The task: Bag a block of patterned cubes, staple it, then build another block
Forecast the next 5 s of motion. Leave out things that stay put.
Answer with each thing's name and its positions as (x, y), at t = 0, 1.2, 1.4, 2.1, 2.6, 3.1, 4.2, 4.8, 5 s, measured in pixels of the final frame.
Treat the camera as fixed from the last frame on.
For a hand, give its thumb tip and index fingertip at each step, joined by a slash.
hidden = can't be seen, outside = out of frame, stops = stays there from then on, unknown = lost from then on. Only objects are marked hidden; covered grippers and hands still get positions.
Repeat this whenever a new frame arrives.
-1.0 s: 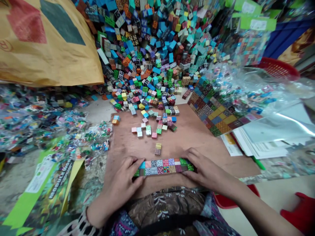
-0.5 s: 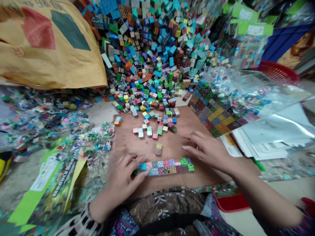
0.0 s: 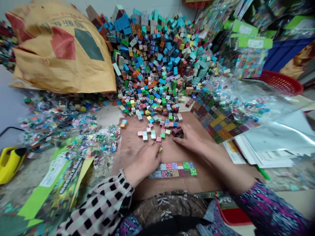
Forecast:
yellow and brown cube piece: (160, 149) (147, 162) (147, 162) hidden hidden hidden hidden hidden hidden
magenta speckled cube: (179, 134) (187, 138) stops
short strip of white cubes: (143, 134) (143, 134) (144, 137) (143, 140) (158, 151) (162, 151) (161, 146) stops
pink and green cube piece: (160, 137) (155, 139) (154, 140) (163, 157) (164, 159) (167, 159) (164, 158) (167, 158) (168, 157)
left hand: (156, 154)/(161, 148) (145, 164)/(151, 160) (147, 180)/(150, 160) (148, 181)/(153, 158) (148, 179)/(152, 160) (148, 178)/(152, 159) (163, 167)/(163, 157) (169, 180)/(167, 154) (169, 181)/(167, 154)
right hand: (176, 137)/(175, 127) (153, 136)/(153, 133) (159, 145)/(155, 143) (149, 141)/(140, 136) (163, 155)/(156, 150) (168, 149)/(165, 150) (172, 155)/(170, 159) (185, 157)/(172, 152) (181, 156)/(170, 150)

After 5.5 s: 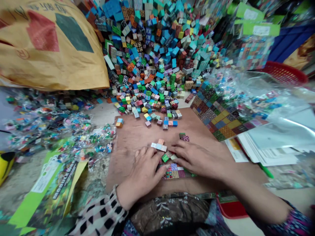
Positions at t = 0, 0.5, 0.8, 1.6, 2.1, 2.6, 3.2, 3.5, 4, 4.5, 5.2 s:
magenta speckled cube: (186, 138) (186, 138) (186, 138) (186, 138) (186, 138) (186, 138) (186, 138) (192, 137) (198, 146) (191, 157) (193, 159)
dark olive green cube: (182, 136) (182, 136) (182, 136) (182, 136) (182, 136) (182, 136) (182, 136) (185, 136) (192, 138) stops
left hand: (167, 166)/(166, 154) (165, 159)/(167, 154) (166, 162)/(170, 157) (148, 181)/(151, 160) (152, 186)/(152, 158) (147, 179)/(153, 161) stops
right hand: (177, 159)/(168, 153) (181, 154)/(174, 154) (183, 159)/(176, 162) (181, 177)/(167, 158) (186, 177)/(177, 149) (186, 177)/(176, 159) (188, 147)/(189, 132) (188, 139)/(185, 136) (195, 147)/(193, 145) (197, 156)/(186, 154) (201, 156)/(189, 154)

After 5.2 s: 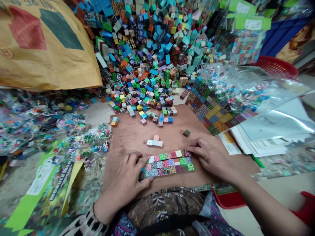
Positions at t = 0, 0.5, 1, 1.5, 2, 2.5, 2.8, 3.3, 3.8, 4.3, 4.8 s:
flat block of patterned cubes: (162, 165) (163, 166) (162, 167) (159, 166) (156, 167) stops
magenta speckled cube: (188, 153) (198, 139) (198, 139) (198, 139) (198, 139) (198, 139) (198, 139) (198, 139) (190, 136) (187, 139) (183, 144)
dark olive green cube: (187, 133) (187, 133) (187, 133) (187, 133) (187, 133) (187, 133) (187, 133) (187, 133) (185, 133) (166, 145) (170, 146)
left hand: (145, 176)/(149, 157) (145, 176)/(149, 157) (145, 177)/(150, 158) (144, 177)/(149, 158) (134, 181)/(136, 155) (137, 179)/(143, 159) (138, 181)/(140, 157) (139, 184)/(140, 157) (146, 152)/(152, 139) (156, 147)/(159, 139) (159, 150)/(162, 140)
right hand: (195, 150)/(184, 150) (197, 141)/(192, 134) (185, 175)/(176, 156) (178, 174)/(169, 156) (182, 176)/(171, 152) (179, 174)/(166, 158) (179, 179)/(168, 156) (184, 167)/(178, 147) (184, 136)/(183, 129) (167, 147)/(160, 143) (166, 147)/(163, 148)

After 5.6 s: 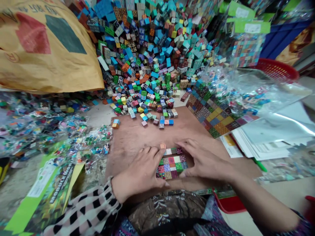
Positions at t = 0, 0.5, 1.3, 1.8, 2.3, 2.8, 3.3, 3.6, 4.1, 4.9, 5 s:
magenta speckled cube: (180, 151) (179, 151) (175, 146) hidden hidden hidden hidden hidden hidden hidden hidden
dark olive green cube: (174, 151) (174, 151) (170, 146) (162, 148) (160, 145) (159, 147) (158, 148) (157, 149) hidden hidden hidden
short strip of white cubes: (167, 151) (166, 153) (160, 146) (158, 140) (159, 136) (163, 135) (169, 146) (166, 148) (168, 153) (171, 154) (171, 154)
orange patterned cube: (163, 146) (163, 147) (161, 141) (161, 136) (171, 139) (179, 141) (177, 144) (177, 146) (179, 152) hidden hidden
left hand: (166, 185)/(165, 150) (162, 161)/(165, 150) (152, 149)/(156, 141) (162, 149)/(156, 134) (160, 147)/(160, 131) (162, 141)/(163, 134) (162, 150)/(172, 144) (156, 153)/(161, 146) (159, 158)/(164, 151) (161, 178)/(168, 153) (162, 180)/(167, 152)
right hand: (179, 174)/(173, 145) (181, 153)/(175, 143) (175, 145)/(172, 148) (168, 139)/(161, 136) (170, 140)/(172, 143) (179, 142)/(177, 142) (176, 146)/(173, 145) (178, 148)/(173, 146) (181, 183)/(175, 148) (179, 175)/(174, 153) (179, 176)/(174, 151)

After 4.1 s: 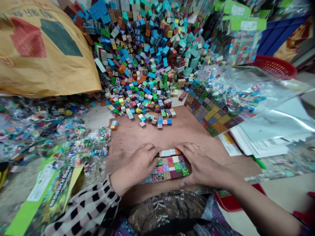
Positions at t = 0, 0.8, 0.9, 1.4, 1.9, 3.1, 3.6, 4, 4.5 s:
flat block of patterned cubes: (160, 170) (162, 167) (162, 167) (163, 167) (158, 170) (158, 170) (158, 170) (158, 170) (153, 169)
short strip of blue and pink cubes: (165, 122) (165, 122) (165, 122) (165, 122) (163, 123) (157, 137) (135, 153) (137, 157) (139, 161)
left hand: (158, 158)/(163, 151) (161, 178)/(167, 153) (162, 180)/(165, 152) (171, 184)/(165, 151) (160, 129)/(161, 122) (156, 140)/(160, 137) (132, 155)/(137, 148) (130, 160)/(136, 154) (136, 178)/(138, 157)
right hand: (181, 183)/(174, 148) (179, 175)/(173, 153) (178, 176)/(173, 151) (174, 184)/(166, 151) (164, 125)/(162, 123) (161, 137)/(155, 137) (144, 151)/(138, 152) (150, 151)/(141, 152) (142, 179)/(140, 158)

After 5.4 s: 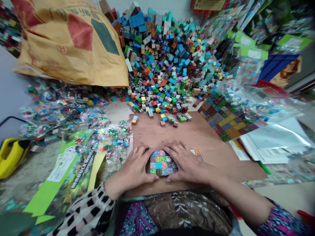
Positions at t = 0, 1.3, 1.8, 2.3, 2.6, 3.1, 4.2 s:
flat block of patterned cubes: (169, 165) (171, 165) (176, 163) stops
cluster of green and grey cubes: (184, 118) (184, 118) (184, 118) (183, 117) (180, 119) (184, 132) (167, 137)
left hand: (155, 178)/(155, 151) (143, 158)/(147, 145) (141, 154)/(144, 149) (145, 142)/(147, 142) (148, 142)/(150, 136) (151, 135)/(153, 130) (162, 141)/(164, 135)
right hand: (169, 180)/(162, 149) (172, 179)/(165, 149) (157, 187)/(150, 156) (180, 125)/(175, 116) (185, 119)/(178, 115) (185, 134)/(184, 130) (172, 140)/(162, 130)

